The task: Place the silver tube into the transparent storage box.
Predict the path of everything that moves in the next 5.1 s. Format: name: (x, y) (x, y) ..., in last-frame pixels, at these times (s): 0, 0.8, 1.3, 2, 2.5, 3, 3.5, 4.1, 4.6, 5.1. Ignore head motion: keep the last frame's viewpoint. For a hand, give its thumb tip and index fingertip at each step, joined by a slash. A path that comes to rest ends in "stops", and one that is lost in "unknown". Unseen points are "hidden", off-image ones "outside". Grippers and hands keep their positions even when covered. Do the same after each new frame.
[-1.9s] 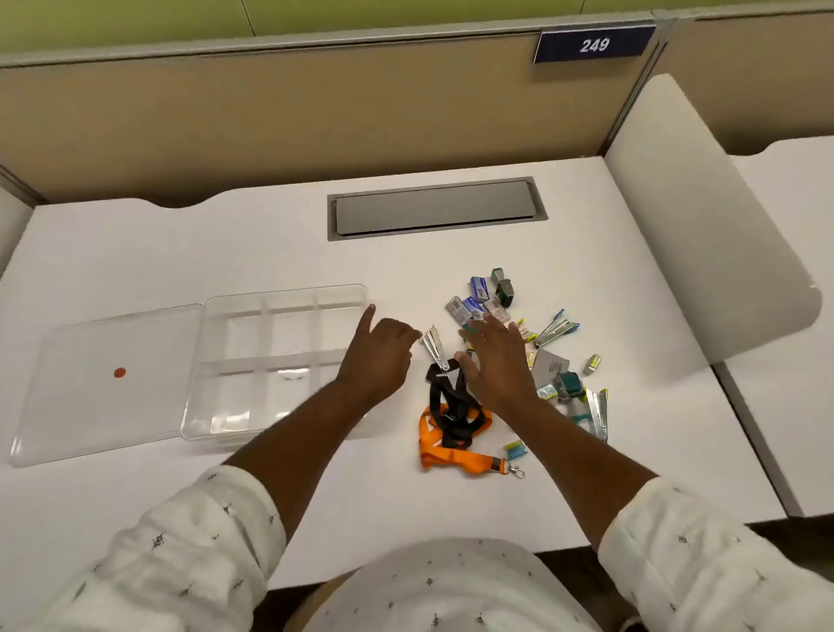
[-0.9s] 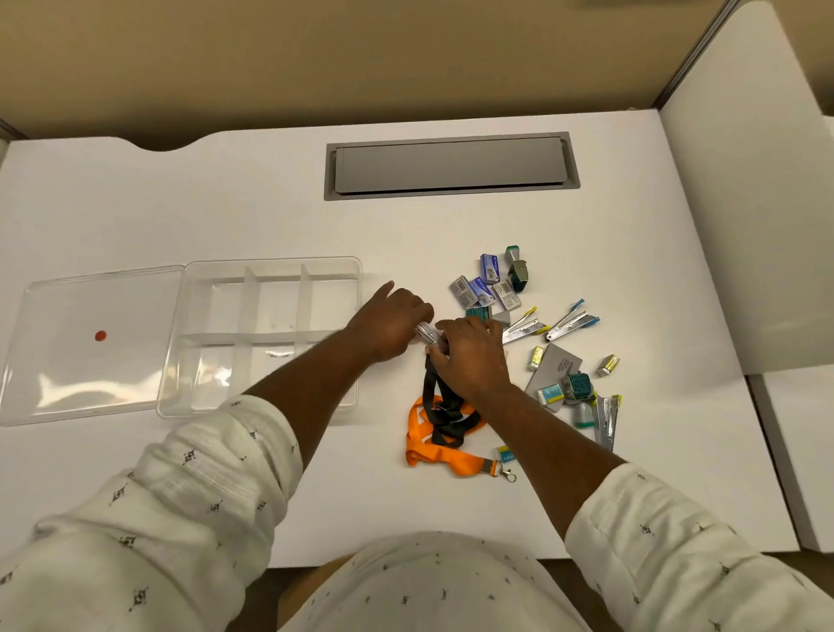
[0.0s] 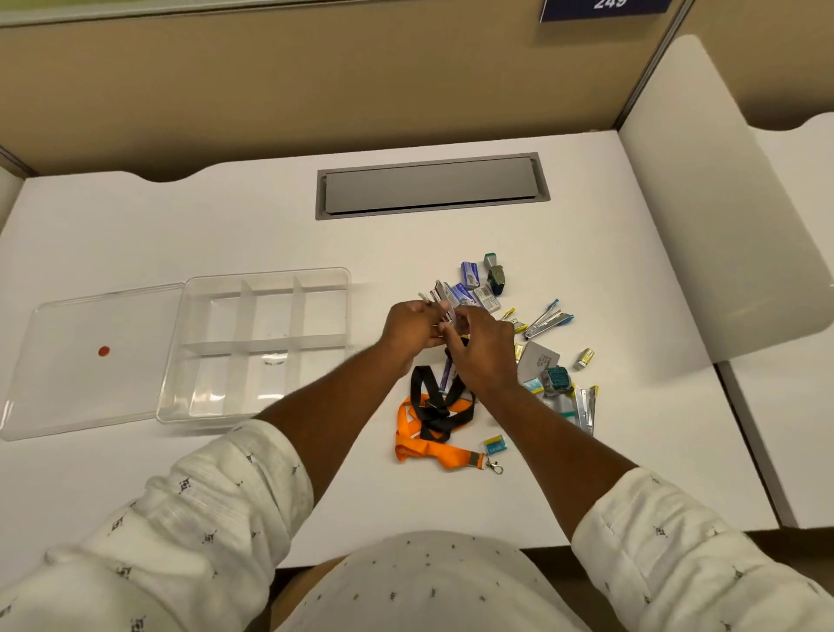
silver stapler (tube-like): (442, 304) (449, 310) (441, 313) (380, 310) (239, 304) (177, 308) (185, 304) (224, 302) (236, 311) (245, 317)
yellow-tipped silver stapler: (512, 321) (492, 325) (498, 313) (438, 298) (278, 300) (212, 306) (212, 316) (220, 318) stops
left hand: (445, 303)/(444, 312) (451, 296)/(446, 308) (443, 302)/(440, 313) (380, 320)/(375, 312) (227, 306)/(231, 308) (157, 307)/(160, 311) (161, 305)/(166, 308) (184, 308)/(185, 291) (193, 332)/(179, 286) (203, 332)/(188, 284)
right hand: (446, 325)/(457, 314) (508, 349)/(503, 312) (493, 325)/(510, 311) (431, 313)/(441, 307) (269, 316)/(278, 311) (197, 316)/(213, 303) (191, 307)/(204, 297) (186, 303)/(209, 282) (213, 310)/(217, 291) (210, 332)/(245, 291)

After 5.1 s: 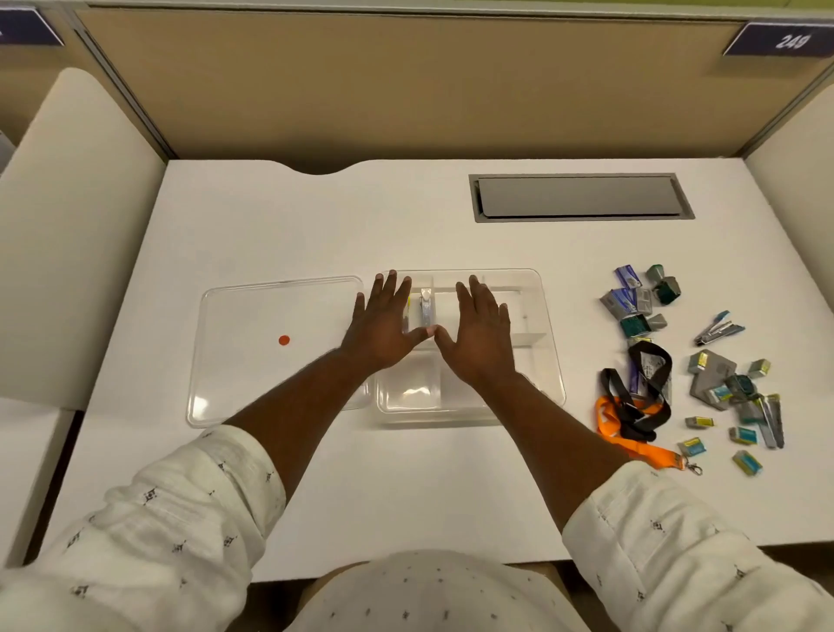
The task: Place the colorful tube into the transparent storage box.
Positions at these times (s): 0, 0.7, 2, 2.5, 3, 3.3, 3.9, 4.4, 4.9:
blue-tipped silver stapler: (717, 328) (717, 328) (715, 328) (716, 326) (731, 332) (706, 327) (504, 314) (381, 297) (373, 288)
yellow-tipped silver stapler: (770, 420) (770, 420) (766, 410) (756, 411) (775, 377) (731, 354) (538, 333) (430, 304) (398, 296)
left hand: (432, 325)/(404, 277) (571, 343)/(536, 296) (730, 341)/(712, 324) (718, 335)/(707, 332) (746, 345)/(733, 332) (714, 344)/(704, 331) (497, 334)/(488, 328) (385, 316)/(374, 313) (378, 302)/(363, 301)
right hand: (435, 326)/(464, 287) (575, 348)/(600, 309) (787, 420)/(806, 386) (770, 417)/(801, 392) (788, 384)/(814, 363) (736, 364)/(757, 341) (529, 342)/(545, 320) (424, 309)/(441, 287) (386, 302)/(407, 279)

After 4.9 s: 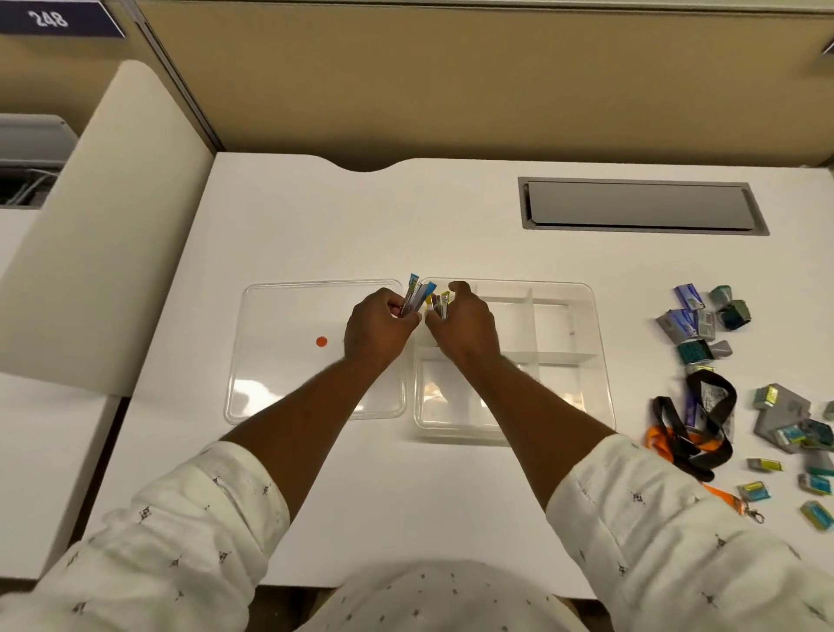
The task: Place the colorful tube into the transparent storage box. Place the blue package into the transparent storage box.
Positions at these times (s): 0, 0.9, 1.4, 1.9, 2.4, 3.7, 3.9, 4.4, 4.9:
blue-tipped silver stapler: (416, 296) (471, 295) (461, 320) stops
yellow-tipped silver stapler: (439, 305) (446, 321) stops
small blue and white package: (671, 326) (671, 326) (671, 326) (671, 326) (671, 326) (671, 326) (672, 325) (659, 325) (653, 319)
small blue and white package: (684, 323) (684, 323) (684, 323) (684, 323) (684, 323) (684, 323) (682, 323) (676, 320) (663, 323)
left hand: (421, 312)/(406, 309) (452, 314)/(439, 282) (447, 336)/(418, 288) (478, 345)/(446, 291) (538, 377)/(508, 316) (706, 351)/(682, 312) (703, 341)/(671, 306) (691, 336)/(666, 309) (691, 330)/(663, 294)
right hand: (429, 311)/(451, 288) (473, 283)/(485, 270) (471, 310)/(475, 291) (490, 344)/(516, 315) (555, 385)/(587, 352) (719, 344)/(719, 320) (724, 334)/(720, 312) (694, 328)/(696, 305) (682, 333)/(679, 308)

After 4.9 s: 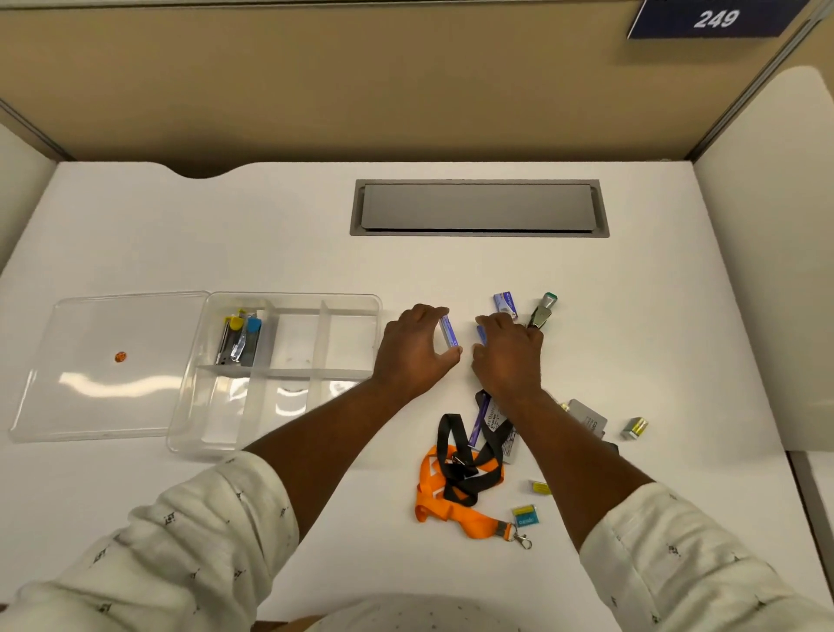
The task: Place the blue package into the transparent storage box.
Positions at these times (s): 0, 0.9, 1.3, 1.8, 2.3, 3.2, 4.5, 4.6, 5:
small blue and white package: (448, 332) (309, 339) (287, 337) (280, 342) stops
small blue and white package: (482, 334) (354, 338) (315, 338) (298, 353) stops
small blue and white package: (504, 305) (504, 305) (504, 305) (504, 305) (504, 305) (504, 305) (476, 325) (465, 329) (395, 346)
small blue and white package: (513, 336) (513, 336) (513, 336) (513, 336) (513, 336) hidden (501, 332) (489, 336) (416, 349)
left hand: (461, 346)/(442, 307) (303, 362)/(284, 321) (274, 358)/(261, 318) (270, 353)/(257, 314) (310, 350)/(298, 310) (472, 336)/(467, 303) (474, 335)/(476, 309) (465, 340)/(466, 309) (392, 364)/(390, 333)
right hand: (479, 346)/(483, 320) (325, 353)/(337, 326) (277, 351)/(295, 319) (273, 349)/(290, 315) (331, 366)/(352, 331) (496, 353)/(510, 330) (486, 342)/(507, 313) (473, 347)/(492, 317) (394, 375)/(405, 340)

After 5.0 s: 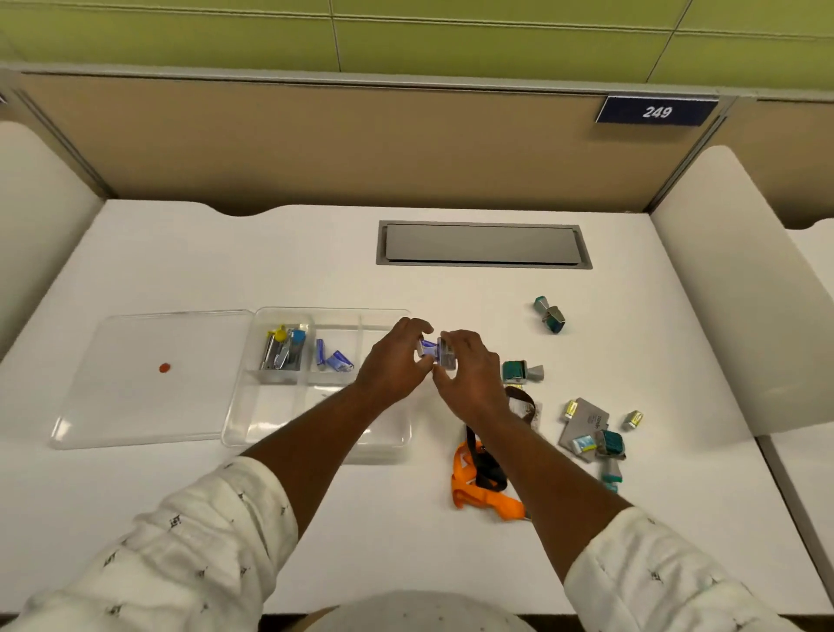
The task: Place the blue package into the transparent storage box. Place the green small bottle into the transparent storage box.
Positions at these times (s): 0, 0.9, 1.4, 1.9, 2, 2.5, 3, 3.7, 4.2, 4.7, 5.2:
small blue and white package: (429, 349) (325, 346) (322, 337) stops
small blue and white package: (447, 352) (352, 355) stops
small green bottle with gray cap: (520, 371) (520, 371) (520, 371) (520, 371) (520, 371) (520, 371) (520, 371) (532, 365) (522, 366) (505, 357) (422, 350)
small green bottle with gray cap: (550, 315) (550, 315) (550, 315) (550, 315) (550, 315) (550, 315) (550, 315) (550, 315) (548, 317) (528, 335) (457, 340)
left hand: (432, 359)/(431, 333) (314, 355)/(313, 332) (320, 353)/(312, 313) (342, 376)/(338, 334) (351, 385)/(350, 343) (424, 388)/(424, 354) (502, 379)/(498, 352) (546, 375)/(531, 346) (533, 377)/(518, 356) (521, 367)/(499, 350) (434, 364)/(419, 341)
right hand: (435, 369)/(443, 339) (330, 370)/(339, 341) (327, 365)/(351, 329) (354, 394)/(384, 358) (366, 402)/(396, 367) (451, 416)/(476, 383) (524, 397)/(536, 367) (554, 342)/(569, 319) (552, 325)/(555, 316) (535, 341)/(532, 324) (454, 351)/(460, 338)

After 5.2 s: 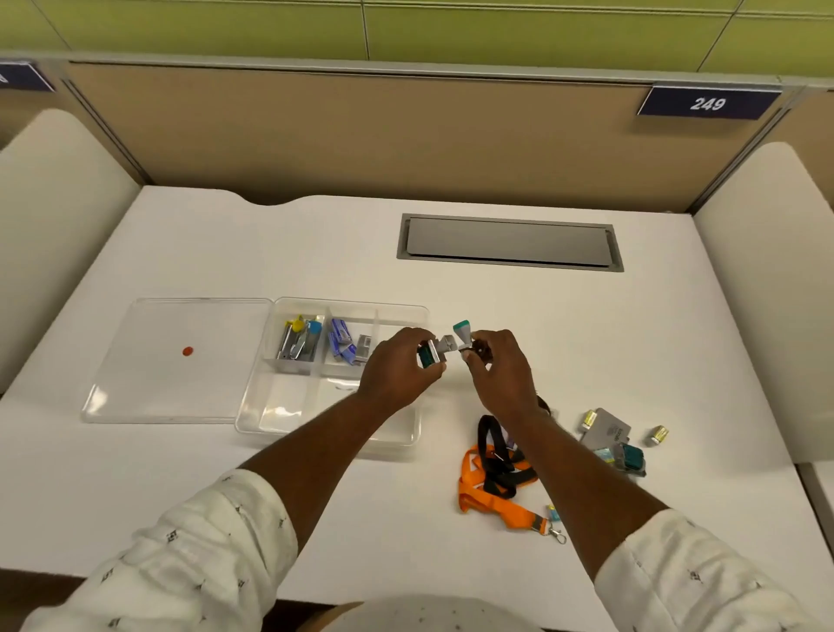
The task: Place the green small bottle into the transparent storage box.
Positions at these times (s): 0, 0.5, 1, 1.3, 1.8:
small green bottle with gray cap: (435, 349) (394, 340) (385, 343) stops
small green bottle with gray cap: (472, 341) (425, 336) (418, 333) (409, 336) (406, 337)
left hand: (446, 364)/(433, 340) (403, 351)/(391, 331) (391, 353)/(381, 335) (388, 353)/(376, 327) (393, 362)/(383, 328)
right hand: (468, 352)/(475, 339) (420, 345)/(426, 331) (413, 340)/(419, 326) (404, 346)/(412, 330) (426, 374)/(434, 354)

